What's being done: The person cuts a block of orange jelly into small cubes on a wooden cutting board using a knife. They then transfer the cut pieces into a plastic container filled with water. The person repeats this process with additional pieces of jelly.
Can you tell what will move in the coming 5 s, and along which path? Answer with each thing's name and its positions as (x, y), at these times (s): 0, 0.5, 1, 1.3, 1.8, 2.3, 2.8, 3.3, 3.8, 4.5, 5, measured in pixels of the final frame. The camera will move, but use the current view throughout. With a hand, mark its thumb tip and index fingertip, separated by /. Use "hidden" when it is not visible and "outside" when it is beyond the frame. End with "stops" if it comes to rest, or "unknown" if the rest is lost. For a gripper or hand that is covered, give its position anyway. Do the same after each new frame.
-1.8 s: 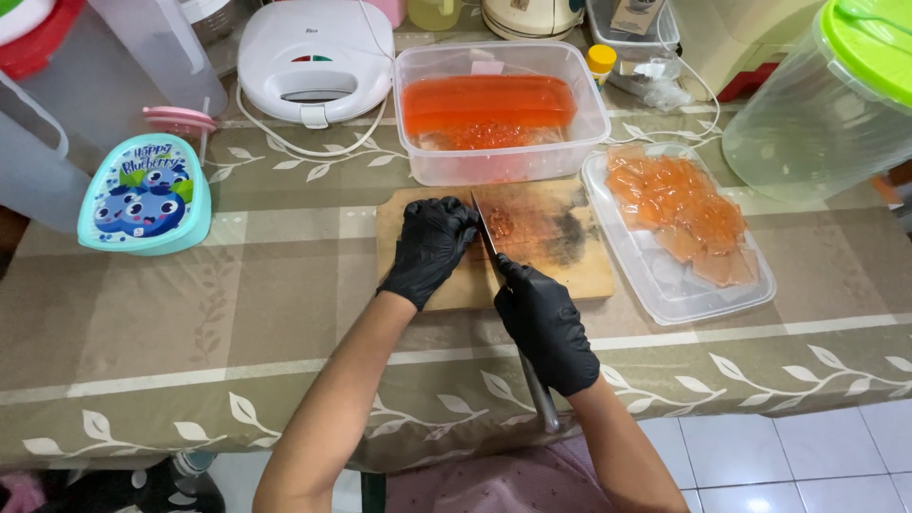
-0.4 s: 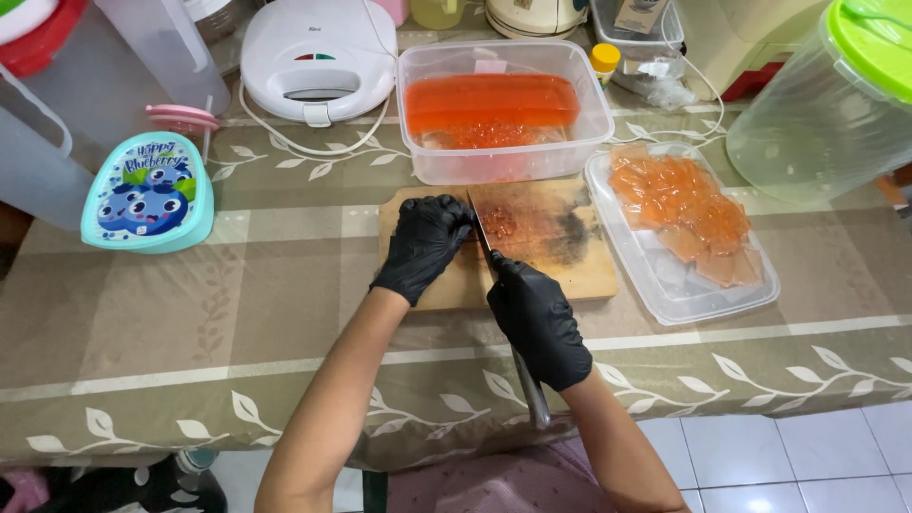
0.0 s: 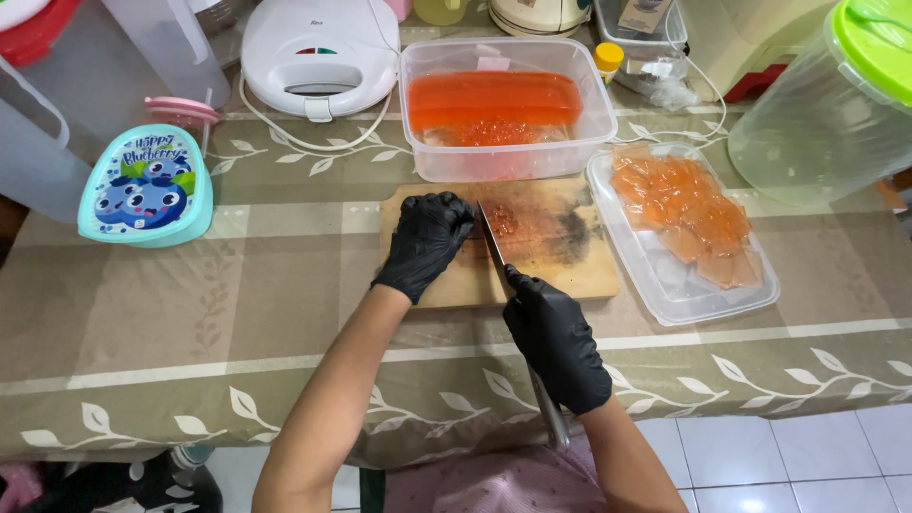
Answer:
kitchen knife with metal handle: (517, 313) (510, 312) (505, 309) (501, 300) (518, 309) (548, 268) (552, 267) (554, 270) (544, 267) stops
pile of chopped orange jelly: (493, 224) (493, 222) (494, 221) (496, 219) (498, 221) (498, 221) (498, 221) (492, 222) (504, 218) (498, 216) (518, 146)
left hand: (477, 222)/(463, 198) (472, 223)/(462, 206) (473, 215)/(460, 208) (478, 224)/(465, 205) (477, 225)/(469, 207) (453, 179)/(443, 168) (476, 215)/(474, 201) (485, 232)/(483, 201) (494, 241)/(487, 205) (498, 231)/(495, 208) (523, 161)/(519, 133)
right hand: (514, 304)/(507, 268) (504, 301)/(499, 266) (499, 297)/(491, 265) (496, 287)/(490, 254) (514, 298)/(507, 265) (574, 292)/(541, 256) (537, 283)/(538, 270) (547, 280)/(519, 267) (519, 216)/(521, 194) (500, 236)/(494, 211) (532, 154)/(526, 132)

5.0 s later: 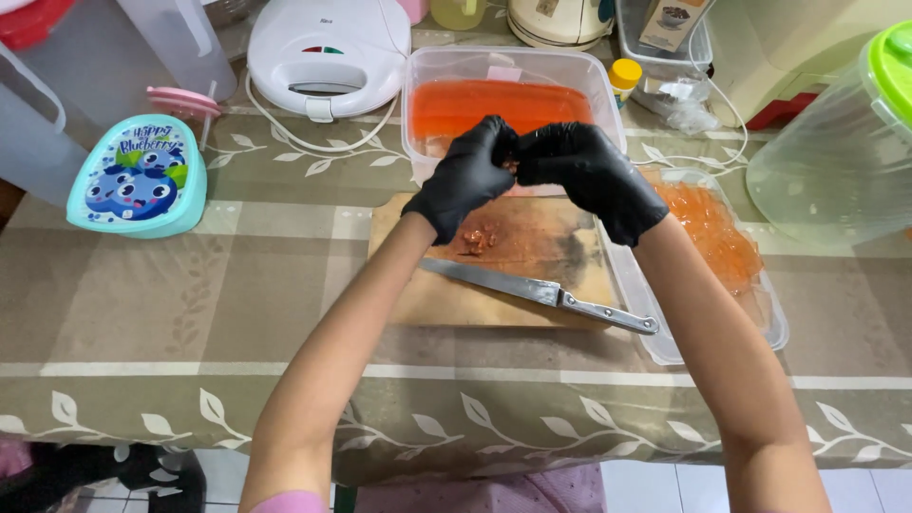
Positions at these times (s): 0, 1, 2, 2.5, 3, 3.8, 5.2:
pile of chopped orange jelly: (510, 160) (492, 129) (493, 144) stops
left hand: (517, 175)/(515, 146) (488, 90)/(510, 96) (455, 121)/(489, 96) (463, 124)/(492, 97) (457, 102)/(479, 88) (418, 181)/(431, 169) (398, 181)/(425, 178)
right hand: (521, 170)/(517, 147) (499, 142)/(483, 117) (500, 126)/(486, 129) (505, 125)/(491, 122) (513, 124)/(505, 116) (463, 254)/(452, 247) (512, 133)/(491, 125)

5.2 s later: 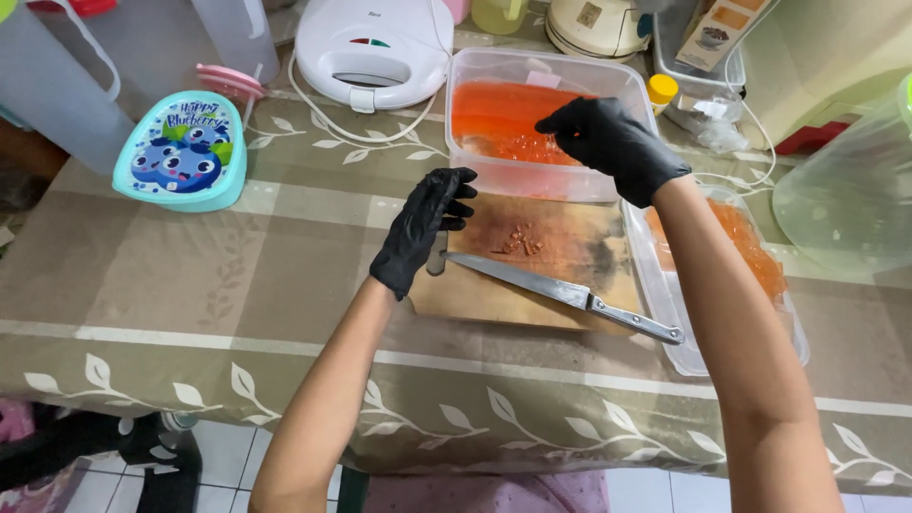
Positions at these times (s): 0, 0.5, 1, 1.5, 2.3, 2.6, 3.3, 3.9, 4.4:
right hand: (562, 137)/(541, 128) (552, 142)/(546, 124) (500, 248)/(498, 231) (525, 242)/(521, 234) (531, 247)/(524, 235) (522, 231)/(513, 222) (563, 126)/(538, 125) (547, 152)/(541, 132) (508, 237)/(509, 226)

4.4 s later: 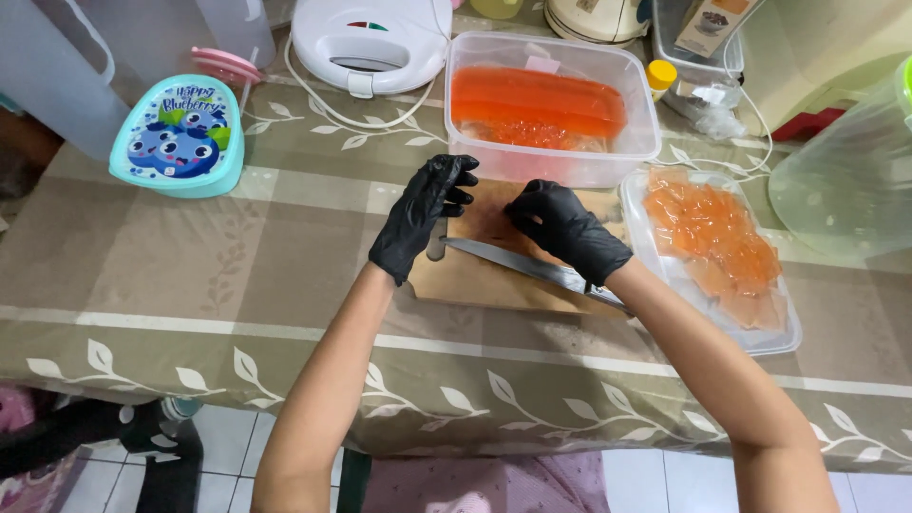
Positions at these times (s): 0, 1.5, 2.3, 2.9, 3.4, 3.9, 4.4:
left hand: (451, 163)/(472, 161) (453, 161)/(475, 163) (452, 162)/(474, 163) (452, 163)/(473, 163) (450, 161)/(475, 166) (471, 168)/(483, 164) (670, 270)/(678, 259)
right hand: (509, 221)/(509, 211) (557, 148)/(548, 131) (540, 240)/(529, 220) (538, 215)/(537, 195) (582, 121)/(560, 116) (652, 163)/(654, 146) (791, 262)/(779, 250)

